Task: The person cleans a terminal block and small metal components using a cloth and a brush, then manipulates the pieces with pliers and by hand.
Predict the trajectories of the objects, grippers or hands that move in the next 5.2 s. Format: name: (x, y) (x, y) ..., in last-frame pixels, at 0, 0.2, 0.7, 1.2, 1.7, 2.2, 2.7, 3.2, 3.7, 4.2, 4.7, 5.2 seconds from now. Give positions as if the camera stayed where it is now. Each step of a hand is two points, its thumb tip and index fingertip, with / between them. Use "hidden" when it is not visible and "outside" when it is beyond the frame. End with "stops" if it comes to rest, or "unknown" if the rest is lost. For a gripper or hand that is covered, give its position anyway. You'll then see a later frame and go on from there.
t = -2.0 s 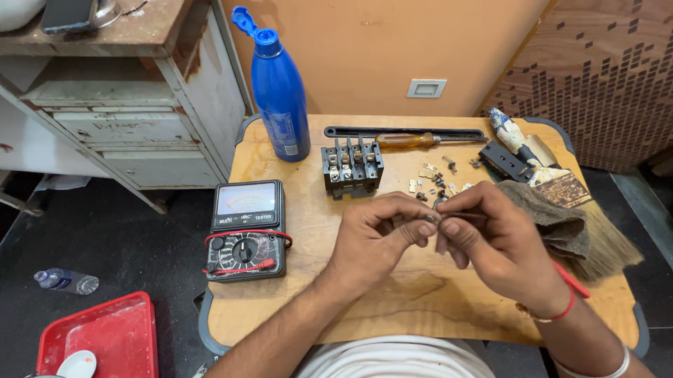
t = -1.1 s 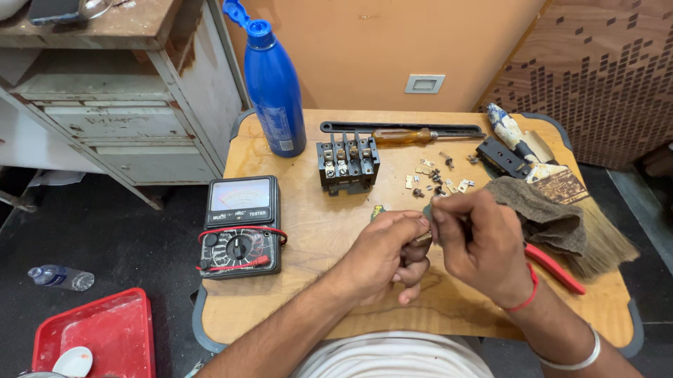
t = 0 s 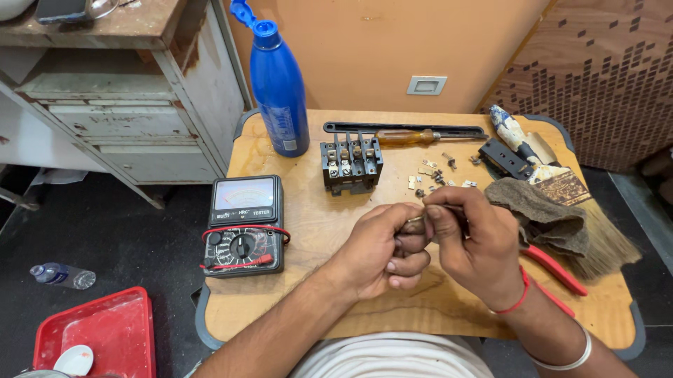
reddish-brown sandpaper piece: (450, 211) (450, 219) (448, 215) (444, 210) (452, 212) (479, 201) (450, 222) (455, 213) (453, 212) (447, 216) (452, 221) (452, 224)
small metal contact plate: (414, 220) (414, 216) (415, 221) (417, 220) (419, 226) (416, 220) (416, 227) (428, 216) (426, 222) (421, 221) (423, 227) (425, 229)
left hand: (415, 210)/(414, 235) (417, 204)/(399, 232) (416, 206)/(413, 233) (415, 209)/(402, 233) (418, 218)/(403, 239) (417, 209)/(391, 237) (416, 211)/(402, 238) (431, 224)/(427, 217) (425, 221)/(429, 220) (416, 222)/(427, 220) (419, 219)/(427, 222) (423, 224)/(425, 231)
right hand: (434, 207)/(436, 203) (433, 206)/(433, 201) (432, 204)/(433, 199) (434, 204)/(438, 197) (438, 202)/(442, 194) (467, 199)/(467, 195) (433, 229)/(430, 218) (442, 216)/(443, 215) (438, 209)/(444, 202) (435, 211)/(440, 209) stops

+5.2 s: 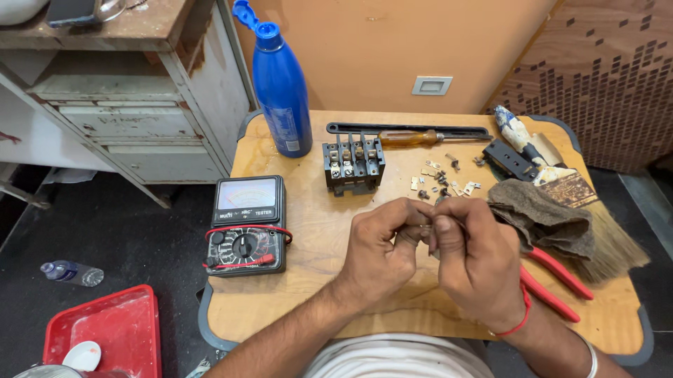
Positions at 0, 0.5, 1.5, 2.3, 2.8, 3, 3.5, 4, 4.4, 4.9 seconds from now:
grey-brown cloth: (544, 218) (544, 218) (544, 218) (544, 218) (544, 218) (544, 218) (544, 218) (544, 218) (505, 209) (510, 246)
reddish-brown sandpaper piece: (452, 222) (451, 222) (467, 212) (470, 207) (466, 219) (456, 222) (458, 218) (460, 201) (461, 189) (463, 176)
small metal contact plate: (425, 227) (422, 225) (431, 227) (436, 234) (434, 238) (428, 237) (426, 236) (433, 233) (425, 205) (435, 206)
left hand: (423, 222)/(426, 228) (413, 224)/(425, 226) (422, 225)/(435, 225) (427, 229)/(430, 236) (437, 233)/(437, 238) (428, 230)/(431, 235) (420, 229)/(430, 226) (417, 233)/(432, 229) (419, 211)/(426, 209) (431, 213)/(442, 214)
right hand: (440, 208)/(441, 209) (436, 216)/(436, 212) (451, 205)/(448, 205) (457, 197)/(458, 196) (447, 211)/(456, 212) (436, 214)/(447, 214) (441, 210)/(449, 210) (447, 192)/(457, 192) (509, 182)/(535, 139) (551, 222)/(534, 192)

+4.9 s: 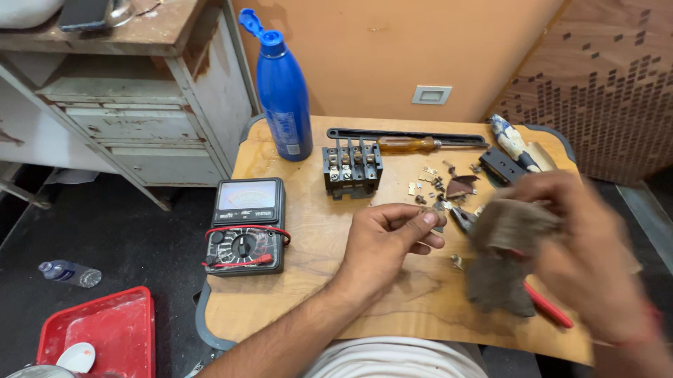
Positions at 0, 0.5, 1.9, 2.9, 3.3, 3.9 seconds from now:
grey-brown cloth: (505, 252) (451, 284) (472, 266) (559, 232) (554, 228) (554, 228)
small metal contact plate: (434, 213) hidden hidden (427, 211) (402, 217) (369, 180)
left hand: (429, 219)/(440, 221) (417, 248)/(440, 230) (440, 229)/(440, 218) (419, 218)/(418, 208) (389, 244)/(394, 224) (341, 198)/(337, 130)
right hand: (546, 231)/(529, 202) (442, 241)/(422, 213) (485, 251)/(472, 204) (592, 182)/(593, 166) (454, 232)/(440, 224) (380, 184)/(379, 197)

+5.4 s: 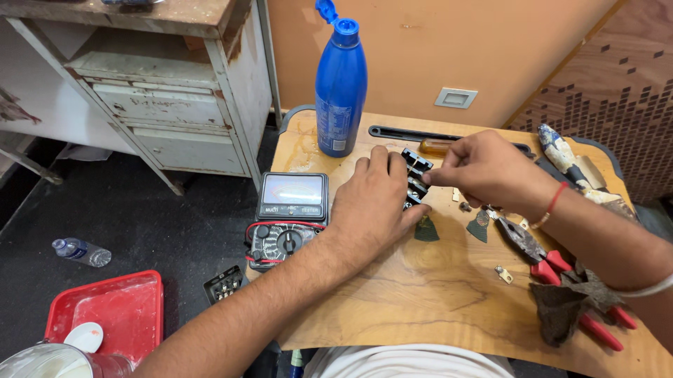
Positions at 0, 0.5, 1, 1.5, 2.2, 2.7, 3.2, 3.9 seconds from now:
black terminal block: (410, 181) (407, 181) (405, 175) (392, 179) stops
small terminal screw: hidden (469, 210) (469, 210) (473, 206) (495, 220) (480, 214) (474, 218) (478, 227)
small square metal washer: hidden hidden hidden hidden (501, 221) (522, 209) (505, 218) (484, 230)
left hand: (423, 213)/(394, 164) (421, 210)/(395, 160) (414, 209)/(406, 148) (473, 239)/(469, 219) (504, 229)/(503, 212) (487, 221)/(486, 212) (478, 223)/(474, 215) (483, 233)/(480, 222)
right hand: (424, 175)/(454, 188) (497, 204)/(479, 176) (504, 214)/(499, 203) (485, 212)/(479, 200) (511, 223)/(556, 215) (538, 208)/(551, 204) (497, 237)/(493, 222) (488, 236)/(485, 225)

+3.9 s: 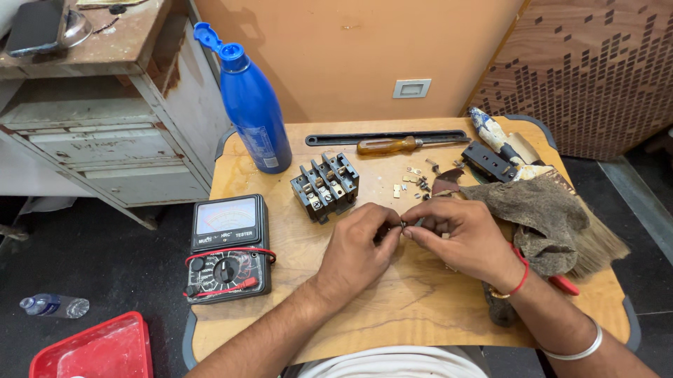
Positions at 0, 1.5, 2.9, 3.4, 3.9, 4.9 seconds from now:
reddish-brown sandpaper piece: (447, 182) (447, 182) (447, 182) (437, 186) (477, 160) (391, 195)
small terminal screw: (403, 224) (387, 223) (402, 223) (401, 218) (399, 216) (399, 207)
left hand: (399, 231)/(395, 221) (386, 228)/(383, 219) (397, 229)/(395, 228) (396, 224)/(393, 223) (393, 221)/(389, 218) (393, 208)/(393, 206)
right hand: (411, 231)/(407, 220) (415, 226)/(412, 216) (476, 187)/(464, 161) (459, 184)/(459, 174) (486, 168)/(482, 166) (406, 204)/(408, 192)

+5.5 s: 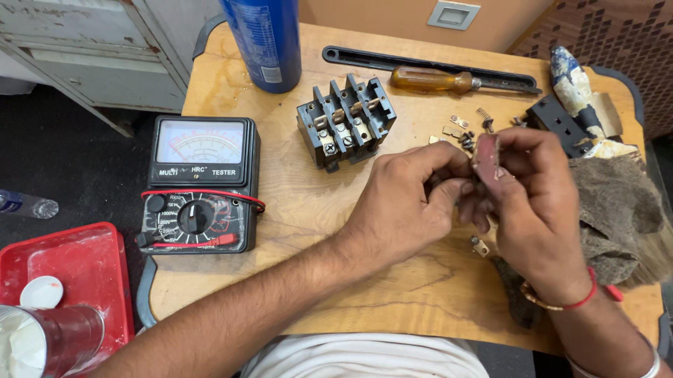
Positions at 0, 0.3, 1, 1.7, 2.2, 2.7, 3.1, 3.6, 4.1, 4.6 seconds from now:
reddish-brown sandpaper piece: (488, 163) (486, 189) (466, 187) hidden hidden hidden hidden (521, 173) (515, 174) (576, 117)
small terminal screw: (472, 182) (472, 178) hidden hidden hidden hidden hidden (487, 175) (480, 189) (427, 133)
left hand: (462, 183)/(464, 173) (463, 185)/(459, 176) (457, 189)/(467, 179) (295, 94)/(274, 91) unknown
right hand: (496, 168)/(497, 138) (487, 182)/(486, 165) (487, 169)/(479, 188) (612, 191)/(630, 198) (584, 212)/(609, 207) (587, 221)/(620, 203) (620, 219)/(661, 186) (532, 185)/(542, 148) (534, 162)/(519, 153) (565, 140)/(567, 106)

